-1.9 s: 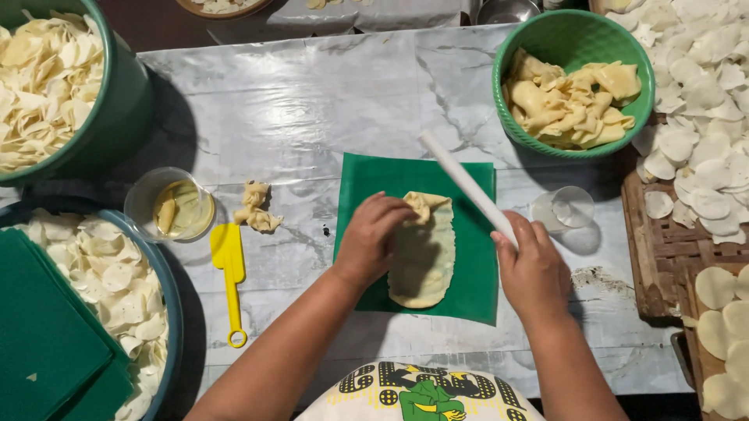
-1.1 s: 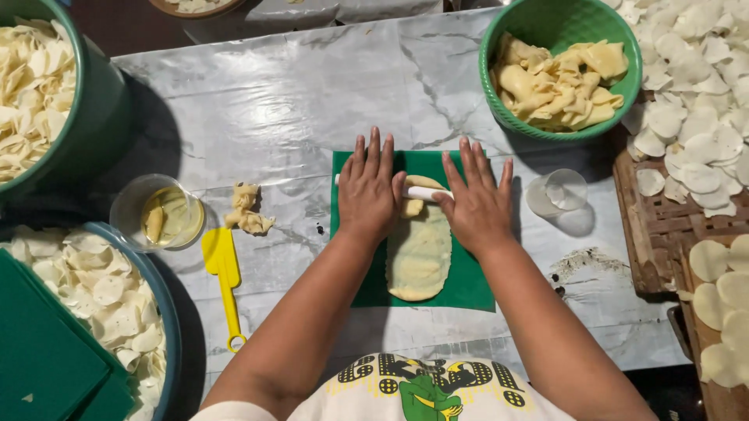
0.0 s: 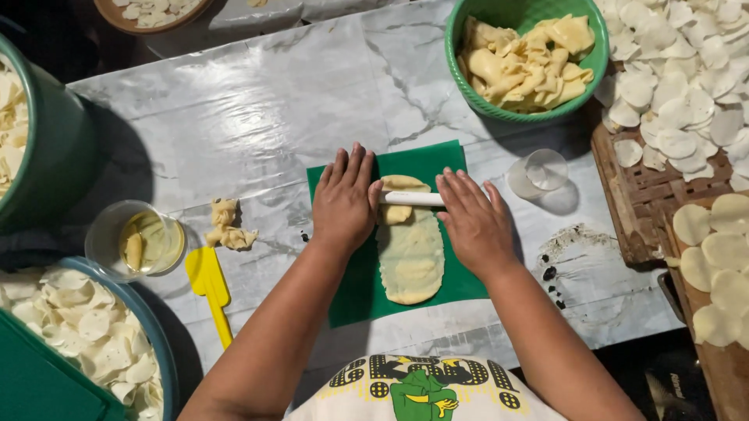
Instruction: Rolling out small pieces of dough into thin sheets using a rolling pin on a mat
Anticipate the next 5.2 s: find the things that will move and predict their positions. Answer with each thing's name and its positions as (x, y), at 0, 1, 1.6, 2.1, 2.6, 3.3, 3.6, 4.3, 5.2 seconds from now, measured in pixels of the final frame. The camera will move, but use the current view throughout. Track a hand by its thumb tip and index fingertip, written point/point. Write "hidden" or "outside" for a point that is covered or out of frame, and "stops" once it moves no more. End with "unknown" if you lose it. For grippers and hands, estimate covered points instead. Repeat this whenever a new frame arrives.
white rolling pin: (410, 199) (442, 233) (438, 239) (433, 224) (427, 199) (430, 207) (431, 215) (417, 220) (424, 240)
flattened dough sheet: (411, 241) (443, 278) (444, 281) (438, 270) (437, 244) (440, 237) (437, 226) (425, 233) (429, 245)
small dough lump: (398, 210) (437, 246) (437, 250) (432, 244) (427, 222) (427, 219) hidden hidden hidden
left hand: (384, 183)/(369, 152) (413, 220)/(406, 186) (409, 212)/(398, 177) (403, 195)/(392, 162) (398, 215)/(389, 177) (407, 187)/(384, 157) (410, 222)/(394, 184) (390, 223)/(373, 192) (387, 215)/(369, 185)
right hand: (436, 214)/(437, 179) (469, 250)/(467, 229) (456, 231)/(481, 195) (446, 207)/(472, 175) (459, 216)/(457, 195) (441, 190)/(457, 154) (450, 232)/(465, 190) (431, 219)/(441, 175) (436, 217)/(451, 177)

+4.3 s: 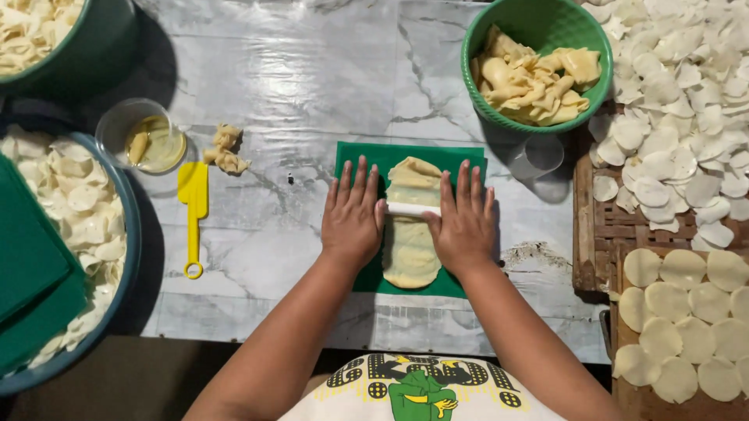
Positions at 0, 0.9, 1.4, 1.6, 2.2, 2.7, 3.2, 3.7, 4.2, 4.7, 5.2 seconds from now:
white rolling pin: (410, 209) (410, 230) (406, 240) (409, 241) (403, 251) (397, 272) (401, 249) (402, 218) (399, 197) (396, 214) (397, 172)
flattened dough sheet: (413, 223) (413, 237) (411, 225) (411, 223) (409, 220) (404, 222) (405, 232) (403, 243) (403, 238) (401, 243) (401, 227)
left hand: (383, 204)/(376, 169) (382, 196)/(374, 162) (375, 215)/(366, 179) (381, 189)/(371, 156) (370, 222)/(359, 187) (364, 275)/(362, 237) (373, 253)/(360, 218) (381, 166)/(369, 131) (372, 165)/(364, 129) (369, 195)/(349, 151) (369, 126)/(356, 88)
right hand: (423, 212)/(446, 173) (428, 211)/(454, 178) (438, 231)/(451, 202) (441, 196)/(464, 170) (435, 232)/(451, 202) (428, 285)/(438, 248) (417, 265)/(438, 228) (417, 186)/(439, 145) (420, 190)/(442, 152) (420, 230)/(439, 189) (420, 158)/(442, 121)

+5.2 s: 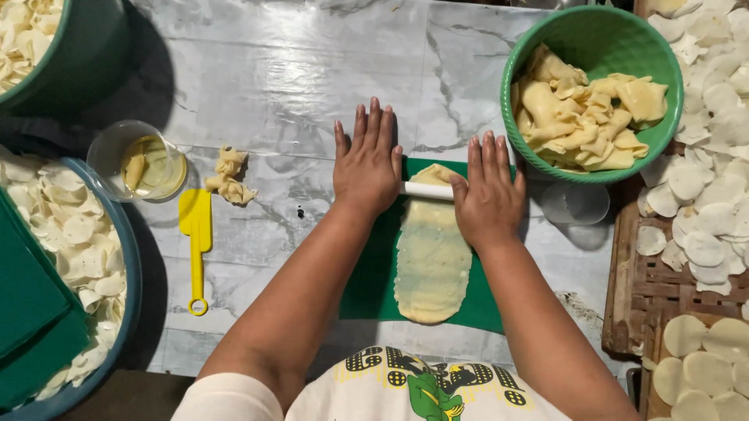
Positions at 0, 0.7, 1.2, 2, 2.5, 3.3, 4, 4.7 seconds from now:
white rolling pin: (428, 191) (427, 182) (433, 181) (435, 157) (426, 193) (428, 168) (429, 158) (426, 165)
small dough piece: hidden hidden hidden hidden hidden (427, 153) (434, 142) (398, 200)
left hand: (402, 145)/(388, 108) (414, 275)/(388, 233) (420, 271)/(394, 229) (418, 271)/(394, 231) (414, 282)/(380, 237) (401, 117)/(387, 79) (402, 107)/(390, 71) (376, 117)/(373, 78)
right hand: (451, 177)/(473, 140) (409, 170)/(413, 143) (417, 180)/(442, 138) (413, 141)/(459, 87) (496, 199)/(475, 183) (443, 141)/(466, 100) (439, 137)/(435, 129) (400, 220)/(401, 198)

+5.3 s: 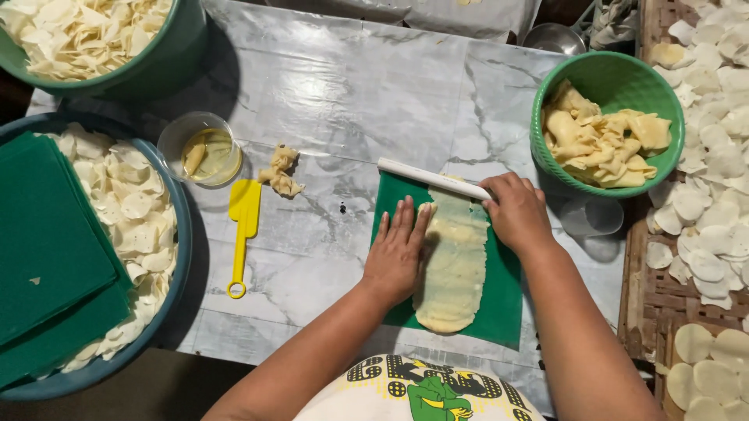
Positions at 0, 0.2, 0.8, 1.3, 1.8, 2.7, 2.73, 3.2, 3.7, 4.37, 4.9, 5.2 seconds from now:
white rolling pin: (454, 185) (454, 174) (440, 211) (437, 220) (432, 227) (427, 225) (426, 226) (445, 240) (453, 204) (445, 239) (445, 259) (448, 266)
flattened dough sheet: (453, 257) (453, 257) (442, 247) (442, 254) (440, 256) (437, 235) (438, 233) (459, 259) (463, 272) (455, 257) (455, 247) (459, 253)
left hand: (423, 249)/(427, 208) (404, 234)/(395, 195) (416, 190)/(402, 159) (414, 209)/(404, 171) (406, 212)/(397, 181) (402, 215)/(392, 182) (400, 223)/(392, 188) (400, 230)/(412, 220) (429, 157)/(427, 122) (416, 217)/(405, 188) (419, 246)/(410, 209) (425, 230)/(413, 194)
right hand: (486, 206)/(482, 186) (493, 197)/(487, 177) (446, 227)/(465, 191) (453, 234)/(466, 200) (447, 241)/(458, 208) (445, 231)/(461, 200) (447, 239)/(462, 207) (489, 262)/(476, 236) (466, 163)/(491, 132) (478, 227)/(489, 206) (472, 255)/(484, 225) (479, 237)/(493, 212)

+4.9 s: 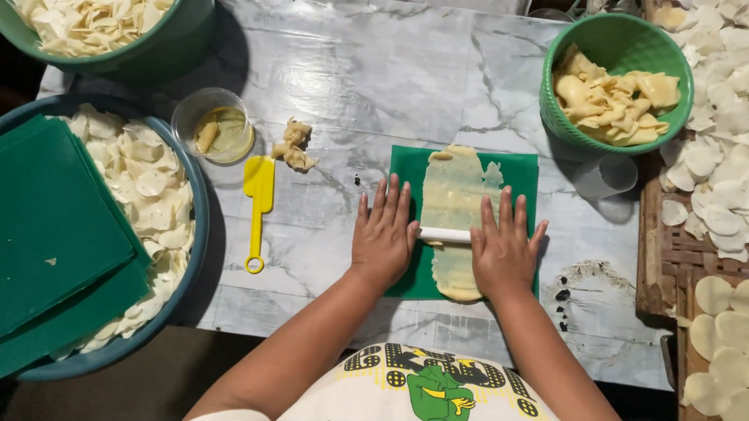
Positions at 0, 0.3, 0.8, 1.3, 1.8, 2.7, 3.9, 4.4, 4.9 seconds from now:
white rolling pin: (445, 235) (449, 244) (446, 274) (437, 200) (444, 158) (454, 160) (451, 216) (456, 234) (451, 263)
flattened dough sheet: (456, 223) (460, 231) (464, 229) (456, 233) (457, 236) (460, 230) (461, 183) (457, 181) (457, 191)
green rolling mat: (461, 223) (461, 223) (461, 223) (461, 223) (461, 223) (461, 234) (467, 182) (473, 192) (473, 192)
left hand: (418, 223)/(408, 186) (423, 205)/(409, 170) (386, 272)/(411, 243) (415, 203)/(403, 172) (431, 112)/(412, 82) (423, 162)/(421, 144) (390, 174)/(385, 143) (424, 209)/(415, 168) (404, 260)/(420, 245)
right hand: (473, 230)/(485, 198) (480, 211)/(494, 185) (479, 290)/(484, 257) (475, 219)/(477, 194) (468, 115)/(492, 100) (487, 163)/(496, 156) (506, 238)/(499, 222) (486, 215)/(496, 182) (496, 276)/(482, 255)

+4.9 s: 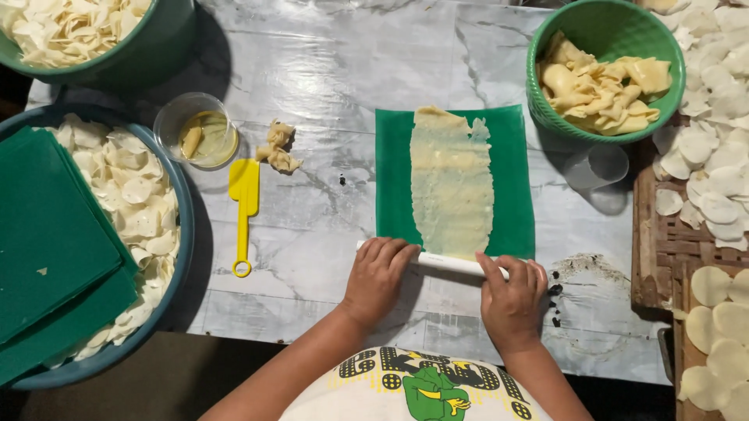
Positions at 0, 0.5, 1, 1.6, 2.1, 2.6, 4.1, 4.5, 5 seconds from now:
white rolling pin: (447, 263) (450, 240) (482, 239) (492, 249) (492, 249) (492, 249) (510, 174) (448, 175) (438, 170)
crumpled dough scrap: (650, 75) (650, 75) (650, 75) (652, 76) (653, 76) (718, 42) (412, 171) (411, 181) (419, 183)
left hand: (400, 262)/(416, 246) (431, 210)/(422, 173) (439, 236)/(434, 195) (442, 235)/(432, 190) (437, 230)/(434, 190) (434, 227)/(425, 187) (444, 177)/(418, 135) (396, 145)/(380, 108) (408, 154)/(394, 121)
right hand: (495, 276)/(479, 255) (480, 235)/(488, 204) (512, 280)/(515, 252) (668, 86)/(705, 71) (644, 89)/(664, 74) (730, 53)/(738, 43) (510, 207)/(517, 194) (444, 186)/(439, 172) (438, 171)/(458, 135)

